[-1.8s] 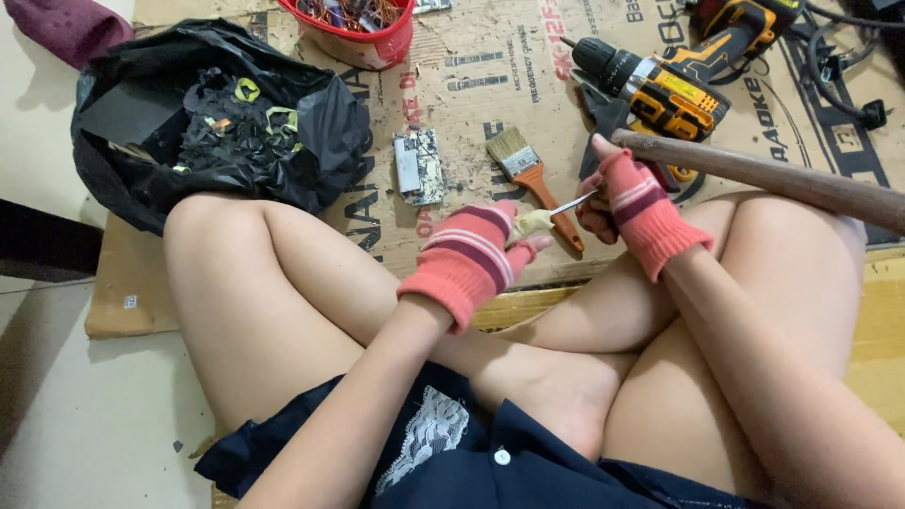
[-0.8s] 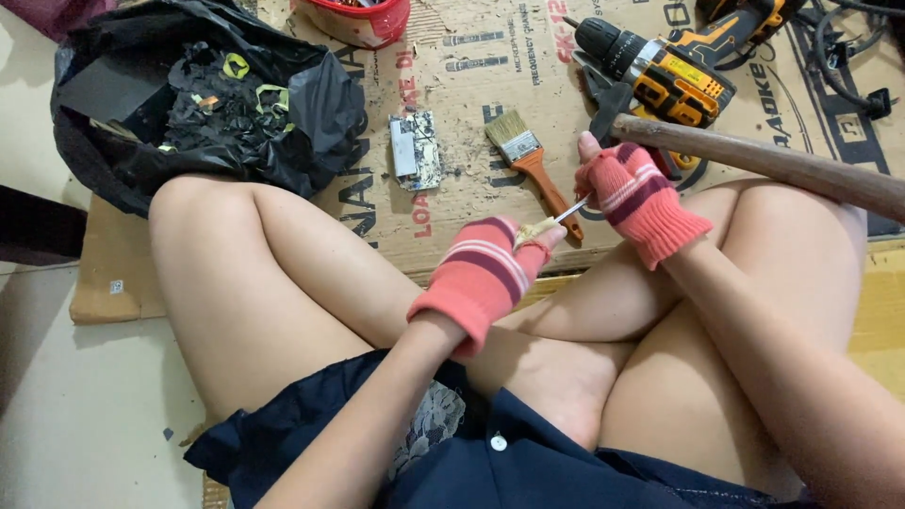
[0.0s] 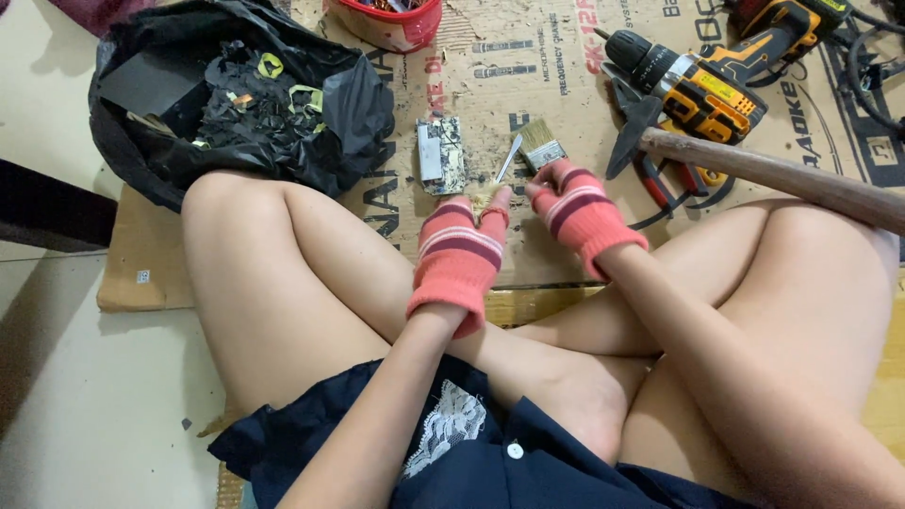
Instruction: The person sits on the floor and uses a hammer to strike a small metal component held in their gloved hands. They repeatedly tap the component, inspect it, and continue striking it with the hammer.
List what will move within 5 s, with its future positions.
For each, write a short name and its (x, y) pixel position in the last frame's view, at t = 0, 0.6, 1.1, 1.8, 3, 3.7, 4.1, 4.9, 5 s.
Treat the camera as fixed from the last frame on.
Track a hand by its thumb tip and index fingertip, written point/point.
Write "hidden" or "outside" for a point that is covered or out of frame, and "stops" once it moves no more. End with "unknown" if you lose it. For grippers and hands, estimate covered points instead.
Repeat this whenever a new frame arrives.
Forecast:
wooden-handled screwdriver: (491, 192) (475, 183) (554, 176) (540, 191) (523, 199) (543, 230) (534, 235) (538, 230) (545, 230)
small round metal component: hidden hidden hidden hidden (480, 166) (506, 180) (504, 190) stops
left hand: (508, 186)/(477, 215) (495, 207)/(470, 196) (538, 221)/(537, 201) (531, 177)/(519, 180) (459, 156)/(479, 159) (491, 165)/(513, 171) (488, 179)/(509, 182) (495, 183)/(511, 185) (493, 185)/(512, 187)
right hand: (532, 195)/(531, 186) (512, 216)/(500, 203) (544, 176)/(533, 195) (544, 158)/(529, 176) (531, 198)/(519, 190) (539, 219)/(530, 192) (533, 223)/(525, 201) (538, 221)/(531, 190) (545, 229)/(538, 208)

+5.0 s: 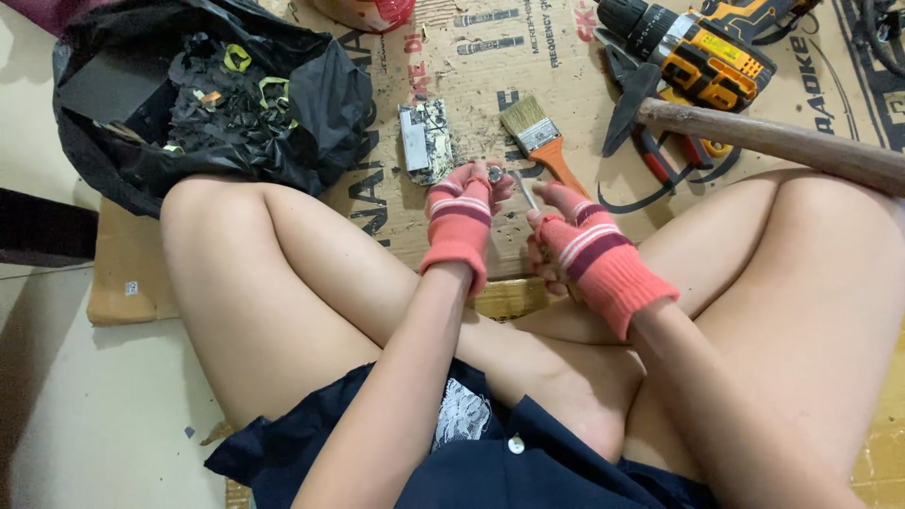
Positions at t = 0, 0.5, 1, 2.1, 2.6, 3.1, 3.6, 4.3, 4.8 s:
wooden-handled screwdriver: (537, 215) (572, 203) (553, 215) (547, 218) (532, 208) (529, 208) (549, 195) (549, 214) (541, 211)
small round metal component: (495, 174) (516, 191) (516, 193) (519, 204) (515, 202) (516, 201) stops
left hand: (482, 166)/(503, 166) (494, 151)/(511, 162) (492, 154)/(507, 162) (495, 144)/(509, 147) (494, 143)/(507, 144) (496, 143)/(507, 141) (499, 148)/(508, 145) (503, 152)/(510, 146) (502, 156)/(508, 148)
right hand: (537, 214)/(529, 190) (566, 213)/(566, 194) (569, 238)/(548, 212) (563, 239)/(550, 229) (551, 215)/(553, 229) (551, 226)/(565, 232) (560, 227)/(561, 214) (563, 237)/(554, 225) (551, 243)/(567, 243)

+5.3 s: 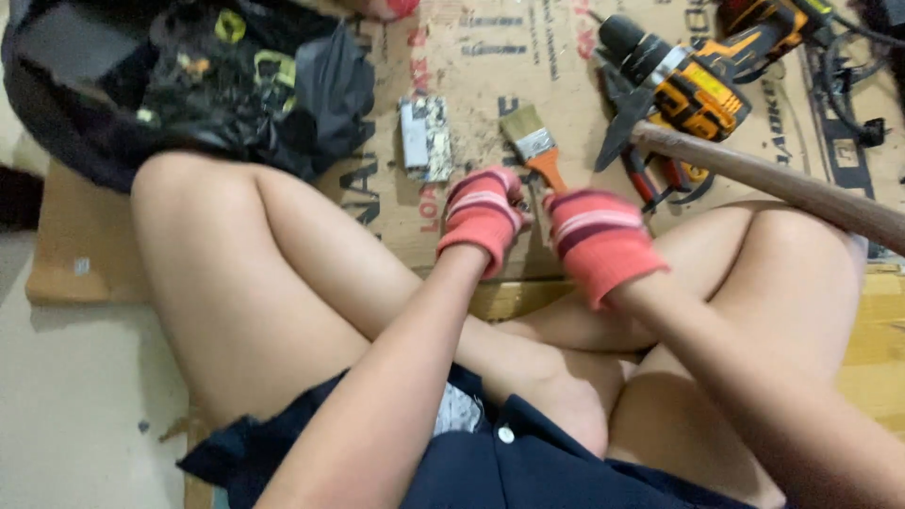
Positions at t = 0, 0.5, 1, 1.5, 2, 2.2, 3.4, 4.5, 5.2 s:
wooden-handled screwdriver: (542, 224) (548, 227) (538, 225) (553, 227) (559, 238) (554, 234) (544, 220) (560, 197) (579, 217)
left hand: (509, 168)/(511, 158) (511, 171)/(511, 159) (517, 176)/(517, 162) (518, 180)/(517, 163) (520, 187)/(518, 168) (521, 188)/(518, 167) (513, 190)/(506, 162) (525, 195)/(518, 162) (525, 193)/(518, 154)
right hand: (551, 225)/(557, 226) (560, 246)/(548, 240) (541, 252)/(532, 245) (563, 256)/(550, 248) (563, 263)/(559, 246) (560, 268)/(554, 253) (567, 240)/(570, 255) (556, 227)/(554, 210) (571, 228)/(573, 194)

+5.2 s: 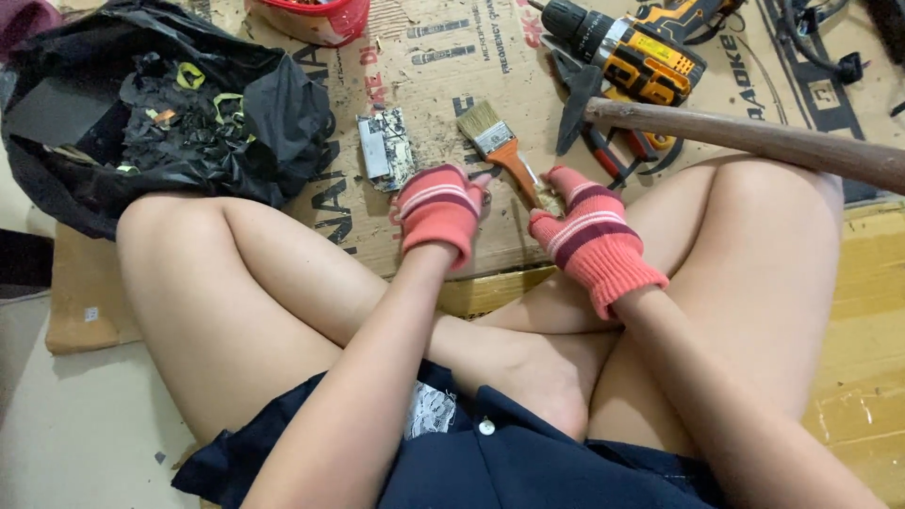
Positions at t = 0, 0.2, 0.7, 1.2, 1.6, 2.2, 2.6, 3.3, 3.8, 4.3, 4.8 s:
wooden-handled screwdriver: (547, 204) (553, 196) (516, 212) (477, 193) (478, 194) (481, 195) (478, 196) (484, 145) (478, 140) (542, 174) (537, 157)
small round metal component: (492, 198) (492, 197) (482, 203) (479, 203) (477, 204) (473, 204) (472, 204) hidden hidden hidden hidden
left hand: (491, 188)/(481, 151) (481, 196)/(472, 159) (489, 202)/(478, 163) (486, 196)/(471, 154) (487, 189)/(469, 144) (484, 194)/(464, 142) (488, 196)/(469, 142) (503, 203)/(483, 145) (504, 189)/(485, 127) (452, 214)/(442, 174) (480, 205)/(473, 167)
right hand: (538, 214)/(540, 182) (545, 207)/(550, 184) (520, 222)/(516, 213) (469, 205)/(488, 190) (452, 234)/(475, 220) (498, 194)/(513, 178) (483, 208)/(502, 178) (489, 159)/(494, 156) (478, 156)/(460, 118) (547, 165)/(558, 149) (535, 171)/(556, 145)

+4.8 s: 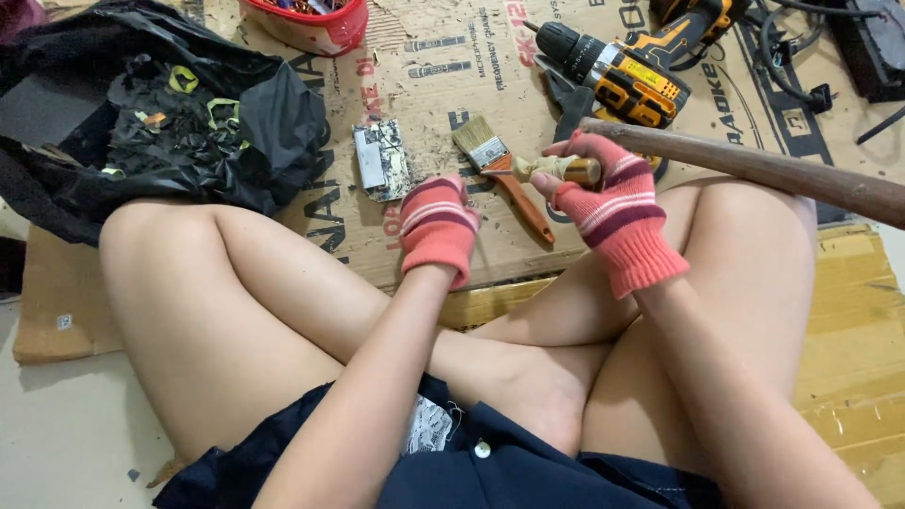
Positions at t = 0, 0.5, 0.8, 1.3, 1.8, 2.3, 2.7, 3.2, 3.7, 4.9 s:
wooden-handled screwdriver: (534, 170) (535, 156) (517, 151) (512, 155) (505, 163) (490, 168) (492, 162) (491, 162) (523, 161) (538, 160)
hammer with long wooden handle: (735, 161) (735, 161) (735, 161) (735, 161) (735, 161) (735, 161) (735, 161) (739, 168) (741, 194) (640, 309)
left hand: (475, 217)/(468, 179) (483, 202)/(475, 168) (483, 200)/(476, 166) (490, 189)/(484, 157) (497, 180)/(490, 149) (498, 165)/(503, 111) (543, 146)/(528, 121) (532, 138)/(516, 150) (549, 143)/(543, 160) (560, 154)/(554, 172)
right hand: (534, 183)/(554, 159) (537, 141)/(562, 117) (520, 134)/(539, 114) (498, 151)/(528, 135) (483, 168)/(507, 159) (475, 164)/(488, 161) (487, 177)/(493, 163) (618, 167)/(618, 141) (603, 155)/(622, 133) (573, 131)/(583, 118)

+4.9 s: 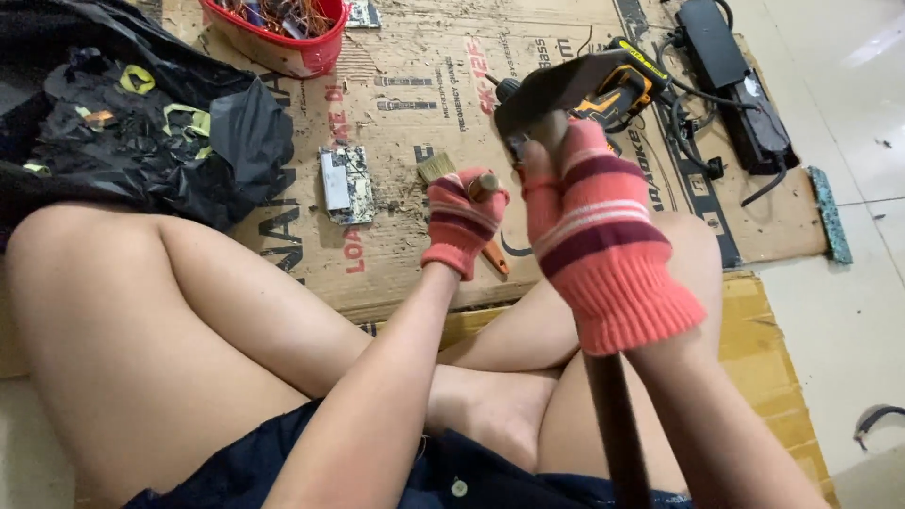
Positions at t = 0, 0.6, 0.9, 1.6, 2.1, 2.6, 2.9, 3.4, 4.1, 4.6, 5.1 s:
wooden-handled screwdriver: (479, 191) (478, 195) (477, 204) (472, 199) (470, 193) (478, 195) (475, 195) (471, 195) (475, 203) (425, 182) (376, 203)
hammer with long wooden handle: (594, 318) (614, 314) (602, 320) (608, 309) (592, 333) (636, 324) (651, 345) (651, 345) (651, 346) (655, 276) (660, 246)
left hand: (499, 188)/(494, 203) (498, 193)/(495, 201) (496, 198)/(493, 208) (497, 193)/(490, 201) (495, 189)/(490, 198) (493, 197)/(492, 208) (489, 196)/(491, 207) (492, 195)/(494, 201) (491, 202)/(493, 211) (453, 180)/(444, 178) (409, 179)/(397, 196)
right hand: (527, 163)/(535, 153) (534, 172)/(539, 163) (510, 170)/(526, 171) (533, 161)/(530, 145) (507, 180)/(530, 175) (546, 183)/(568, 182) (539, 214)/(578, 205) (544, 147)/(560, 160) (524, 193)/(547, 160) (561, 216)/(576, 198) (547, 219)/(563, 191)

